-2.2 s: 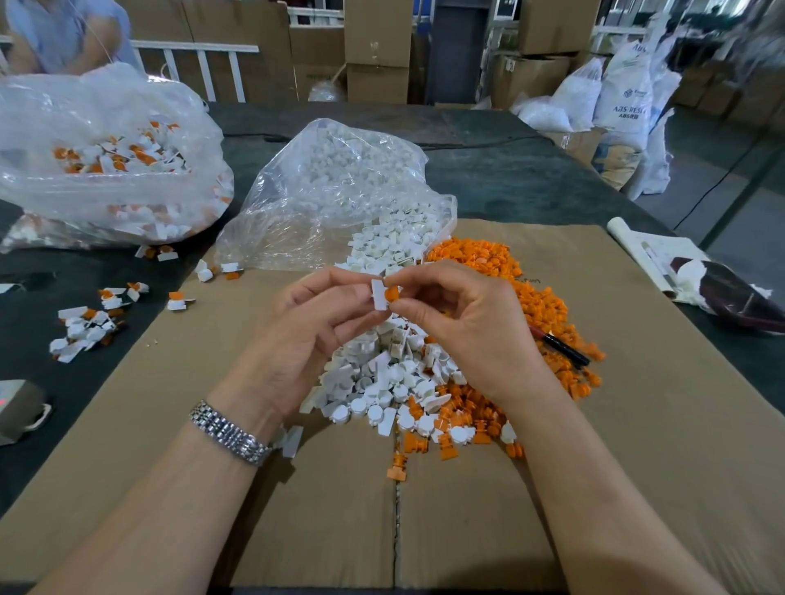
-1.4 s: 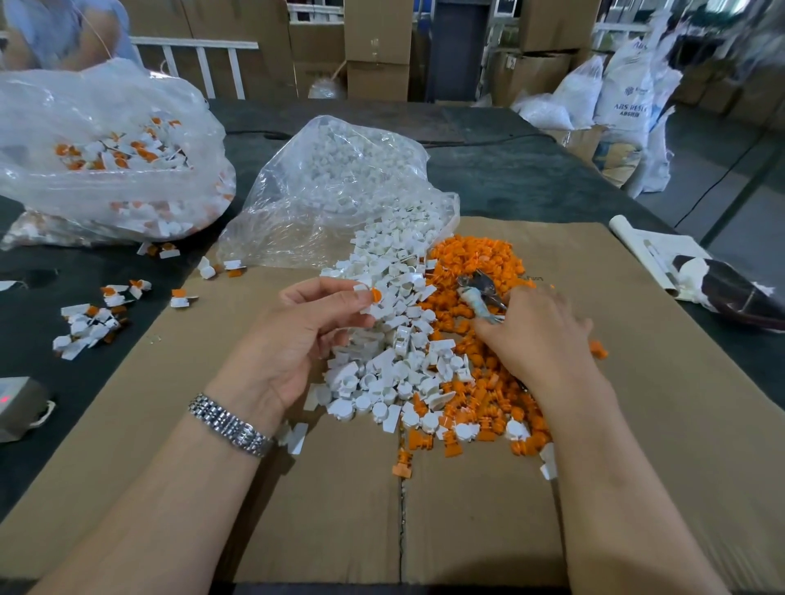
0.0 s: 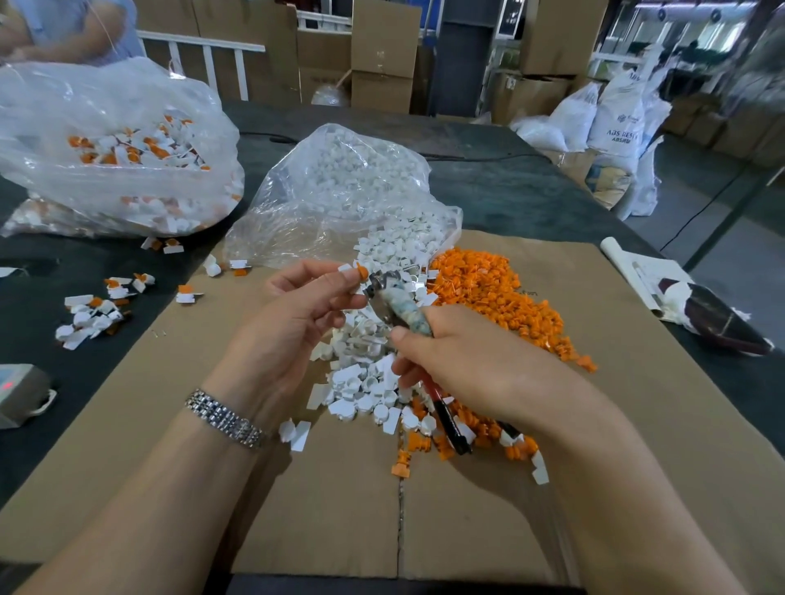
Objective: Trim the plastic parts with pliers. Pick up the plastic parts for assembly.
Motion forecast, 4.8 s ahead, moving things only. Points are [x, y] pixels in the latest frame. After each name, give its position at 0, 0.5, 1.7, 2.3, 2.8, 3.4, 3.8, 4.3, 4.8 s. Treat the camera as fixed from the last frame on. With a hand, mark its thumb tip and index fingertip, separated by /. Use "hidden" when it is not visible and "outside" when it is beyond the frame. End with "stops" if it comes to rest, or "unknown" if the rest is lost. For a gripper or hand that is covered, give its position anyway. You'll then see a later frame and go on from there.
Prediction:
pliers with red and black handles: [420, 337] [416, 340] [504, 317] [534, 330] stops
joined white and orange plastic part: [355, 272] [366, 281] hidden [225, 263] stops
white plastic part: hidden hidden hidden [331, 342] [349, 316] [385, 308] [382, 301] [386, 294] [387, 298]
left hand: [359, 275]/[351, 271] [373, 288]/[363, 283] [281, 279]/[293, 272] [330, 345]/[334, 333] [350, 323]/[346, 310] [377, 313]/[376, 303] [390, 323]/[393, 307] [393, 314]/[379, 295] [397, 310]/[389, 298]
right hand: [388, 324]/[404, 352] [392, 324]/[400, 359] [468, 323]/[506, 313] [463, 316]/[464, 314] [458, 328]/[466, 320] [403, 295]/[403, 291] [400, 301]/[400, 297] [405, 291]/[404, 291] [398, 294]/[404, 309]

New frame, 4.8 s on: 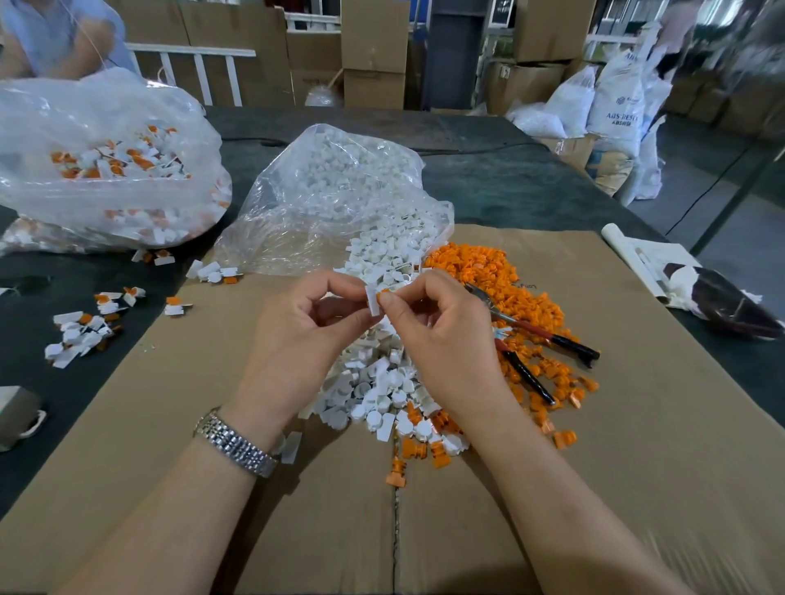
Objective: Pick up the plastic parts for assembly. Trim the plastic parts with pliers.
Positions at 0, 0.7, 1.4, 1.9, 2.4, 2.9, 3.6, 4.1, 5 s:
pliers with red and black handles: [518, 334] [518, 334] [518, 334] [494, 323] [435, 320] [389, 344] [386, 343] [501, 300] [523, 333]
white plastic part: [373, 301] [366, 306] [365, 305] [355, 296] [331, 276] [335, 286] [326, 286] [166, 317] [166, 317]
orange plastic part: [383, 296] [380, 304] [377, 309] [366, 302] [344, 281] [345, 288] [336, 284] [169, 326] [169, 326]
left hand: [383, 312]/[375, 300] [367, 304]/[367, 304] [374, 315]/[366, 306] [365, 307]/[357, 295] [345, 283]/[341, 280] [349, 289]/[343, 286] [328, 279]/[332, 282] [301, 314]/[303, 307] [331, 298]/[342, 281]
right hand: [385, 296]/[393, 311] [382, 316]/[377, 288] [378, 323]/[375, 297] [484, 340]/[512, 343] [440, 328]/[425, 346] [394, 342]/[387, 366] [360, 326]/[390, 371] [471, 303]/[505, 302] [438, 341]/[437, 336]

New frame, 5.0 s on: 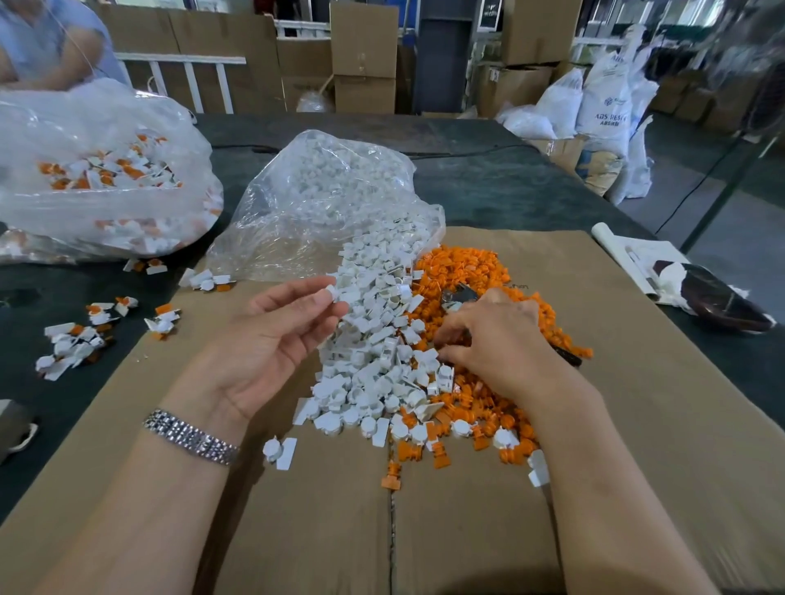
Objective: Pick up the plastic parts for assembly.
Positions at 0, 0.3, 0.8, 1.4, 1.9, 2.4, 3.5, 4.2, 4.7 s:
pliers with red and black handles: [503, 321] [503, 321] [503, 321] [503, 321] [503, 321] [503, 321] [503, 321] [503, 321] [488, 330]
white plastic part: [335, 294] [348, 297] [358, 313] [363, 310] [364, 320] [362, 307] [366, 316] [366, 320] [360, 314]
orange plastic part: hidden [429, 300] [362, 300] [370, 308] [371, 310] [375, 306] [378, 315] [377, 321] [371, 316]
left hand: [323, 303]/[334, 286] [339, 311]/[355, 288] [359, 323]/[368, 295] [375, 327]/[361, 291] [375, 328]/[376, 297] [366, 317]/[374, 296] [366, 315]/[367, 314] [373, 326]/[367, 321] [368, 321]/[362, 314]
right hand: [432, 343]/[430, 339] [436, 297]/[434, 296] [375, 297]/[372, 294] [378, 310]/[378, 308] [380, 311]/[378, 306] [385, 319]/[376, 289] [380, 325]/[383, 306] [376, 329]/[375, 310] [462, 336]/[505, 341]

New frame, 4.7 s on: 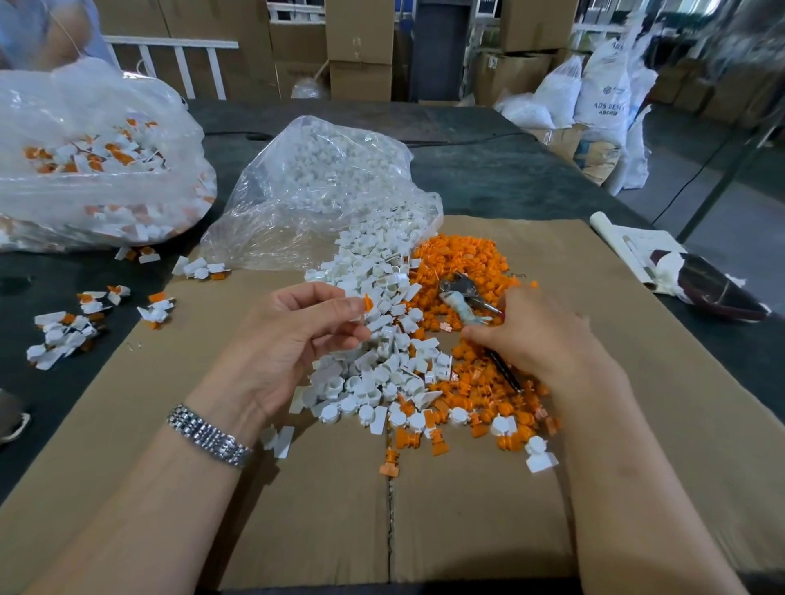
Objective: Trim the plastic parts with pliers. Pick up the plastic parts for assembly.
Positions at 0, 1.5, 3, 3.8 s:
pliers with red and black handles: [486, 319] [387, 339] [505, 318] [505, 318]
white plastic part: [357, 301] [327, 283] [90, 353] [90, 353]
orange plastic part: [368, 303] [337, 283] [93, 342] [93, 342]
white plastic part: hidden hidden [331, 302] [350, 298]
left hand: [365, 309]/[359, 302] [339, 281]/[341, 290] [328, 308]/[324, 297] [346, 315]/[343, 296]
right hand: [460, 325]/[503, 330] [358, 326]/[382, 376] [442, 341]/[447, 340] [466, 335]/[448, 339]

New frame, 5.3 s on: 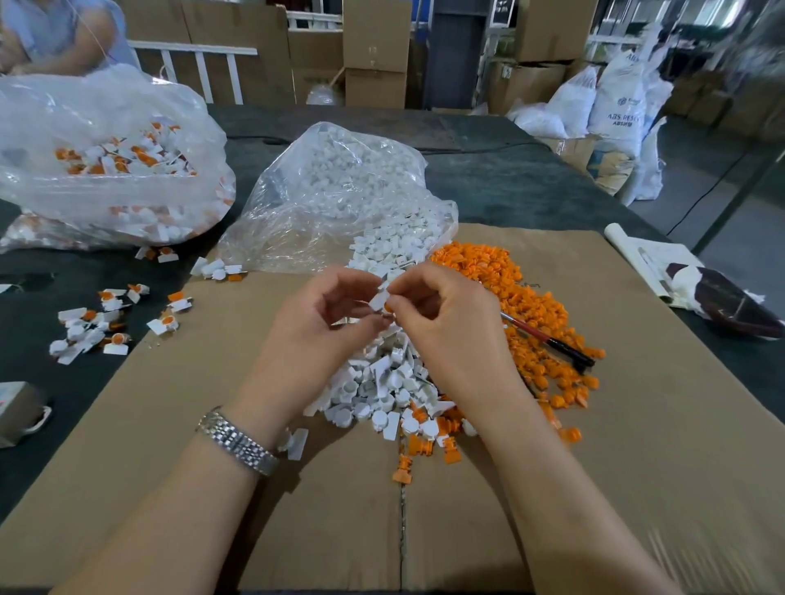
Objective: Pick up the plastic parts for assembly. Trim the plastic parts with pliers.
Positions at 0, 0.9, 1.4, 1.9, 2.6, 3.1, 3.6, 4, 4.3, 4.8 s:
pliers with red and black handles: [521, 328] [521, 328] [521, 328] [521, 328] [494, 285] [406, 344] [396, 338] [452, 301] [510, 308] [500, 316]
white plastic part: [379, 302] [369, 294] [376, 300] [370, 307] [333, 289] [317, 288] [324, 298] [274, 277] [70, 378] [70, 378]
orange plastic part: [388, 309] [383, 295] [383, 305] [378, 309] [359, 290] [353, 282] [353, 290] [297, 277] [77, 380] [77, 380]
left hand: [382, 321]/[382, 288] [368, 307]/[374, 288] [373, 305]/[376, 301] [376, 313]/[366, 303] [360, 295]/[356, 291] [358, 285]/[346, 283] [356, 294]/[350, 297] [284, 269]/[290, 275] [300, 293]/[310, 273] [321, 320]/[329, 309]
right hand: [393, 295]/[387, 291] [384, 308]/[384, 285] [383, 312]/[382, 290] [424, 290]/[427, 265] [473, 287]/[470, 300] [389, 336]/[389, 363] [366, 334]/[392, 370] [421, 297]/[449, 343] [480, 307]/[514, 315] [466, 323]/[505, 311]

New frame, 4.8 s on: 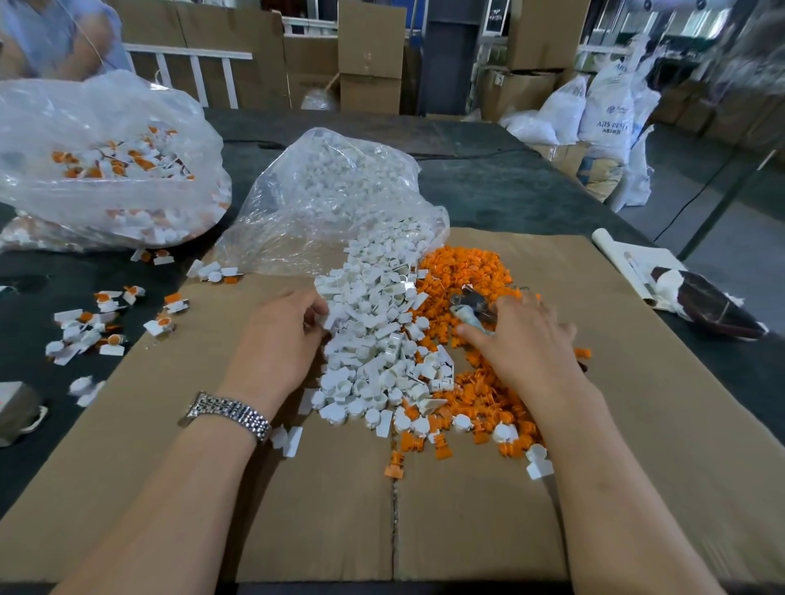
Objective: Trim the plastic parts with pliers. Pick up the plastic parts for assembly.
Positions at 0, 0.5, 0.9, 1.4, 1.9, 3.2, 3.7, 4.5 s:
pliers with red and black handles: [488, 317] [513, 335] [513, 335] [513, 335] [513, 335] [513, 335] [513, 335] [491, 320]
white plastic part: hidden [332, 302] [345, 302] [358, 296] [368, 307] [363, 303] [358, 307] [349, 294]
orange plastic part: hidden hidden hidden [404, 290] [375, 303] [375, 308] [370, 313] [361, 299]
left hand: [315, 321]/[324, 311] [331, 305]/[343, 289] [338, 308]/[355, 294] [354, 309]/[366, 291] [363, 311]/[377, 296] [367, 312]/[376, 301] [360, 316]/[371, 310] [356, 306]/[363, 291]
right hand: [457, 324]/[495, 312] [455, 316]/[459, 318] [461, 337]/[456, 332] [410, 292]/[395, 278] [384, 299]/[376, 294] [379, 315]/[376, 292] [376, 322]/[372, 298] [469, 328]/[498, 334]

